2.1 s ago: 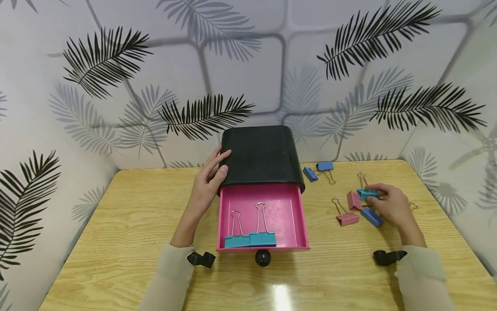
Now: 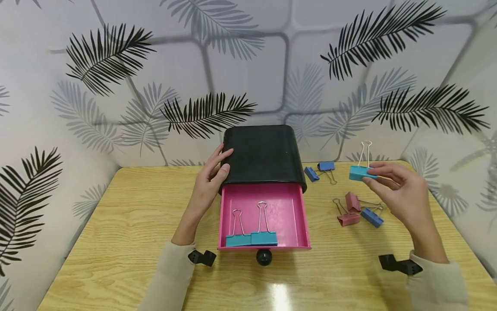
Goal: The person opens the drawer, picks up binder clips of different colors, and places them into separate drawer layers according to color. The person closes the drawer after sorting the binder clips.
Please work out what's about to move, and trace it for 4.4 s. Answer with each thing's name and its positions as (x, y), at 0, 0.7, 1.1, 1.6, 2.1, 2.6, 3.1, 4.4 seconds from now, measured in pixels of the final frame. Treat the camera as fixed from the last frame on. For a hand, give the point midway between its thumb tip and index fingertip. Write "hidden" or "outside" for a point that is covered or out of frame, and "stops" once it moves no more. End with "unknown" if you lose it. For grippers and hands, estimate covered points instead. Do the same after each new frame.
teal binder clip: (363, 173) (347, 179) (336, 185) (323, 195) (308, 208) (301, 219) (294, 228) (286, 234)
right hand: (359, 176) (346, 185) (337, 191) (325, 202) (312, 212) (306, 222) (299, 228) (291, 232)

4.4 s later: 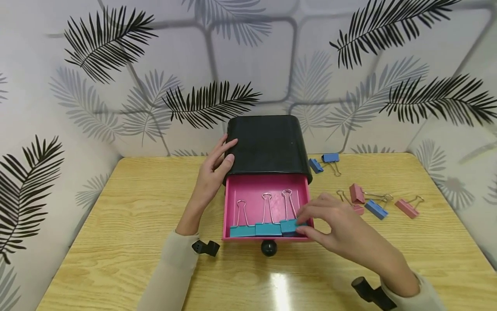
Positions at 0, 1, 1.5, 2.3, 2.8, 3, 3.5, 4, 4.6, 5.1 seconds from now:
teal binder clip: (290, 225) (293, 227) (293, 227) (293, 227) (293, 222) (294, 214) (291, 197) hidden hidden hidden
pink top drawer with black knob: (268, 210) (268, 210) (268, 210) (268, 209) (268, 206) (269, 202) (268, 193) (267, 188) (266, 182) (267, 182)
right hand: (295, 223) (288, 238) (272, 251) (269, 246) (269, 238) (269, 231) (269, 211) (268, 195) (266, 187) (267, 187)

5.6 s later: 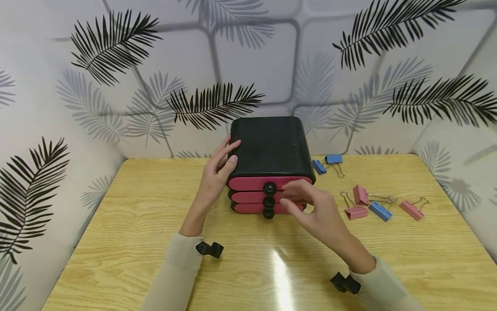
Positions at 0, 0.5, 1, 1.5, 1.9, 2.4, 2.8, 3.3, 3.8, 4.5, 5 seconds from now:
pink middle drawer with black knob: (269, 198) (269, 198) (269, 198) (269, 198) (269, 203) (270, 210) (270, 214) stops
right hand: (280, 194) (277, 203) (269, 203) (270, 202) (270, 209) (271, 223) (271, 233) (272, 244) (273, 244) (293, 237) (318, 210)

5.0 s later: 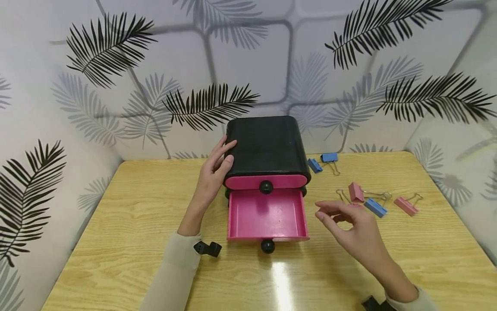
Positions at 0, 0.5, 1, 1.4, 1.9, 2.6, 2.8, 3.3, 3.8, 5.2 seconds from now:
pink binder clip: (356, 193) (356, 193) (356, 193) (356, 193) (356, 193) (355, 193) (355, 193) (357, 186) (361, 181) (350, 184)
right hand: (313, 207) (334, 183) (347, 169) (351, 173) (351, 182) (347, 189) (347, 190) (351, 182) (356, 178) (348, 184)

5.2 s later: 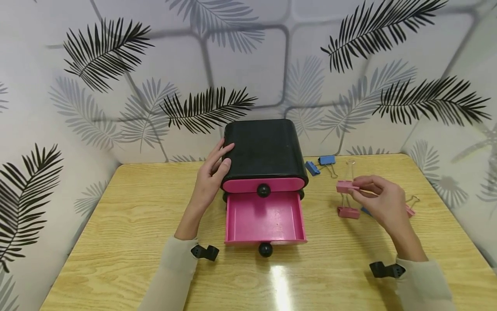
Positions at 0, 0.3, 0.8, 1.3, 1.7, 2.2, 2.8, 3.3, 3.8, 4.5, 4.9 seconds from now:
pink binder clip: (347, 187) (345, 189) (338, 194) (329, 206) (325, 216) (317, 227) (300, 231) (285, 229) (264, 229) (246, 232) (241, 231)
right hand: (345, 186) (344, 189) (338, 196) (333, 208) (329, 219) (321, 229) (305, 232) (290, 230) (271, 226) (253, 229) (250, 228)

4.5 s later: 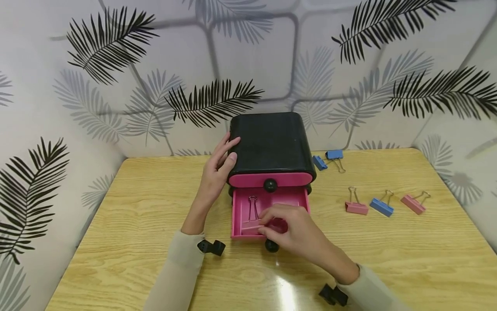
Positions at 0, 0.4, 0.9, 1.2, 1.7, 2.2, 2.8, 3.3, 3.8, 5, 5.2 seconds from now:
right hand: (259, 224) (256, 224) (256, 224) (255, 223) (257, 220) (266, 216) (288, 215) (311, 212) (326, 208) (352, 203) (353, 202)

